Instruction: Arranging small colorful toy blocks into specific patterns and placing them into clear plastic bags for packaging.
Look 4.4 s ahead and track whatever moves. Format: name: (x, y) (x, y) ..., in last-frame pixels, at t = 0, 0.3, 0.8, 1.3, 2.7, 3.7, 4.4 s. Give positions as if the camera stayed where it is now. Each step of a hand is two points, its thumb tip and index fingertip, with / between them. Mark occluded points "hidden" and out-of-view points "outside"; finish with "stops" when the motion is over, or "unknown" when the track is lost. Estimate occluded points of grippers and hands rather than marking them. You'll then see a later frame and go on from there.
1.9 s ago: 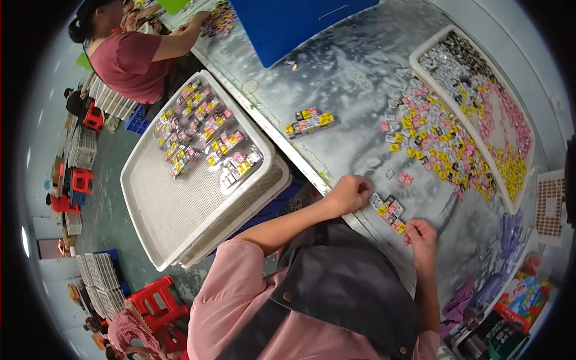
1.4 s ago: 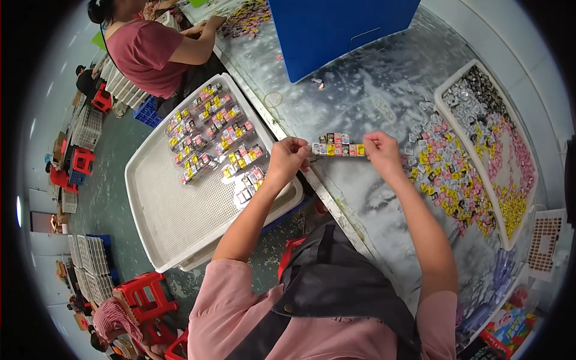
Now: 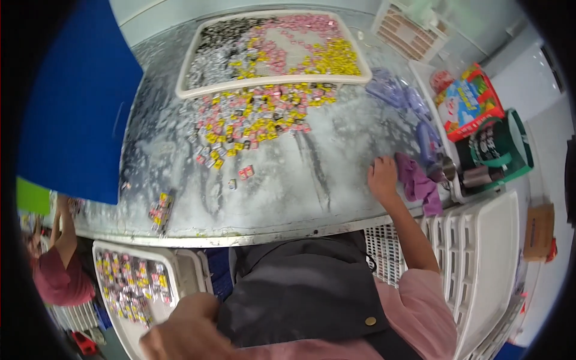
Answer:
clear plastic bag: hidden (314, 172) (288, 185) (287, 183) (282, 172) (280, 181) (281, 184)
left hand: (226, 292)/(241, 281) (292, 195)/(289, 191) (287, 193)/(286, 185) (286, 191)/(286, 183) (289, 191)/(280, 170) (274, 176)/(285, 176) (274, 180)/(280, 175)
right hand: (371, 168)/(376, 161) (326, 187)/(325, 183) (297, 203)/(293, 199) (296, 201)/(292, 197) (289, 177)/(283, 175) (283, 192)/(284, 186) (284, 196)/(285, 189)

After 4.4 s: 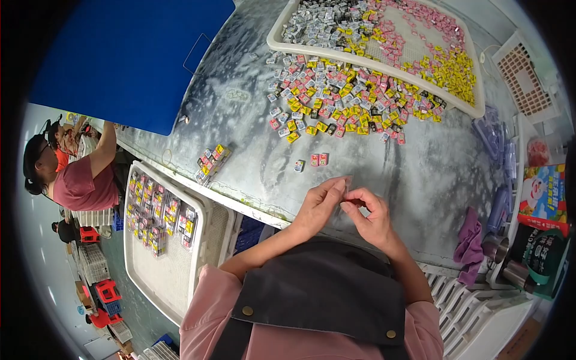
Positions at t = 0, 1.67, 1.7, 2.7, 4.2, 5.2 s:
row of pink, white, black and yellow blocks: hidden hidden hidden hidden (347, 138) (357, 145)
left hand: (340, 185)/(349, 179) (319, 194)/(319, 199) (320, 196)/(320, 202) (330, 151)/(326, 132) (332, 145)/(334, 134) (344, 149)/(349, 135)
right hand: (343, 205)/(347, 199) (455, 203)/(460, 200) (449, 204)/(454, 200) (354, 140)/(358, 126) (357, 135)/(360, 129) (366, 154)/(363, 142)

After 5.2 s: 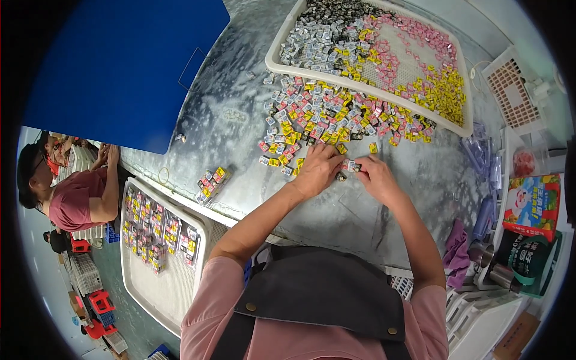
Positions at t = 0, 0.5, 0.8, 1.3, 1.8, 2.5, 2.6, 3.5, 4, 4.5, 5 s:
left hand: (338, 170)/(344, 157) (329, 161)/(332, 151) (337, 168)/(339, 156) (339, 184)/(339, 172) (327, 167)/(333, 152) (320, 169)/(325, 156) (316, 169)/(321, 158) (325, 170)/(330, 158) (325, 177)/(330, 161) (325, 171)/(334, 155) (332, 171)/(340, 157)
right hand: (359, 173)/(357, 163) (342, 150)/(342, 145) (373, 168)/(374, 161) (366, 177)/(367, 165) (364, 178)/(366, 167) (358, 142)/(358, 136) (368, 148)/(367, 143) (364, 143)/(363, 133) (360, 149)/(362, 137) (374, 178)/(374, 167) (367, 179)/(363, 165)

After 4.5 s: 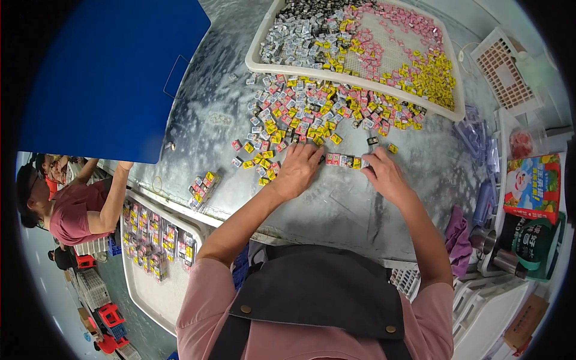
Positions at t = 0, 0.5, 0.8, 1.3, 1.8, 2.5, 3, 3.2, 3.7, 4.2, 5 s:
row of pink, white, black and yellow blocks: (345, 161) (341, 160) (337, 165) (337, 166) (340, 165) (349, 206) (349, 204) (350, 203) (345, 202) stops
left hand: (315, 166)/(323, 150) (322, 166)/(329, 152) (321, 172)/(325, 159) (324, 172)/(330, 159) (328, 169)/(332, 157) (339, 207)/(346, 196) (329, 202)/(335, 193) (328, 205)/(336, 197) (329, 223)/(335, 193) (301, 159)/(287, 135) (330, 161)/(335, 143)
right hand: (366, 170)/(365, 159) (359, 172)/(354, 158) (353, 174)/(348, 160) (344, 175)/(341, 162) (345, 172)/(345, 159) (353, 216)/(356, 204) (362, 223)/(365, 211) (362, 229)/(366, 217) (352, 221)/(352, 197) (330, 160)/(323, 147) (345, 155)/(344, 143)

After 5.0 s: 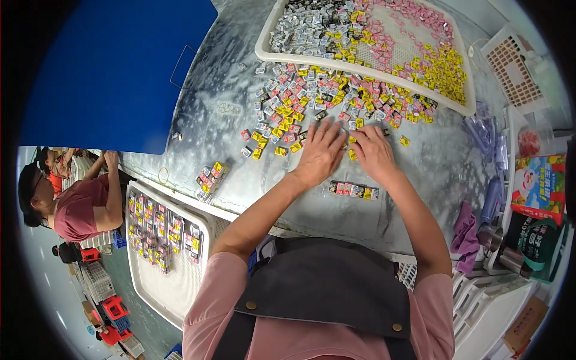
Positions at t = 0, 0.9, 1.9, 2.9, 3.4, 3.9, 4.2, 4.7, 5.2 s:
short row of yellow and white blocks: hidden hidden (346, 155) (350, 162) (356, 183) stops
left hand: (340, 152)/(345, 134) (338, 161)/(333, 143) (335, 163)/(338, 151) (339, 169)/(342, 157) (347, 188)/(354, 176) (345, 195)/(351, 184) (353, 199)/(357, 187) stops
right hand: (356, 146)/(354, 134) (366, 153)/(366, 143) (355, 164)/(357, 156) (353, 168)/(355, 158) (366, 190)/(361, 178) (362, 197)/(363, 183) (368, 187)/(367, 176) (366, 186)/(368, 182) (367, 200)/(371, 195)

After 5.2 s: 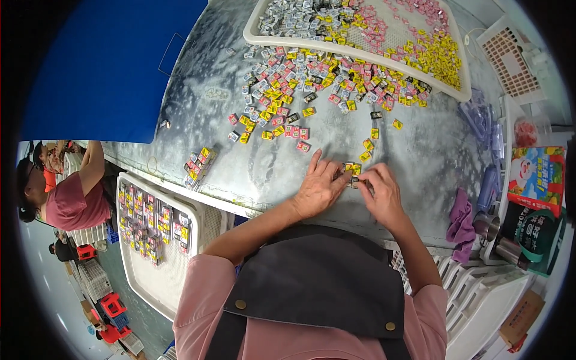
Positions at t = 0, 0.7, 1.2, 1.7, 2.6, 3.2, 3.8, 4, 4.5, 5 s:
stack of packed block sets: (199, 169) (199, 169) (199, 169) (199, 169) (199, 169) (205, 164) (170, 147) (145, 145) (105, 194) (107, 236)
clear plastic bag: (354, 179) (353, 180) (353, 178) (271, 170) (210, 160) (215, 152) (181, 127) (157, 118) (109, 147) (102, 198)
row of pink, white, black and yellow blocks: (354, 181) (353, 182) (352, 180) (273, 171) (211, 160) (216, 152) (184, 126) (161, 115) (113, 141) (104, 192)
short row of yellow and white blocks: (352, 168) (352, 169) (357, 168) (269, 157) (204, 152) (209, 144) (180, 114) (156, 105) (108, 129) (98, 185)
left hand: (343, 187)/(349, 174) (345, 189)/(351, 175) (324, 174)/(322, 167) (240, 182)/(241, 176) (195, 175)/(204, 180) (199, 164)/(205, 172) (161, 138)/(173, 140) (139, 132)/(148, 144) (94, 159)/(106, 171) (95, 209)/(109, 202)
right hand: (360, 185)/(363, 180) (359, 181)/(359, 169) (381, 180)/(382, 180) (304, 152)/(305, 154) (216, 140)/(231, 137) (221, 132)/(237, 137) (194, 101)/(211, 108) (171, 88)/(194, 96) (110, 107)/(154, 104) (91, 183)/(127, 163)

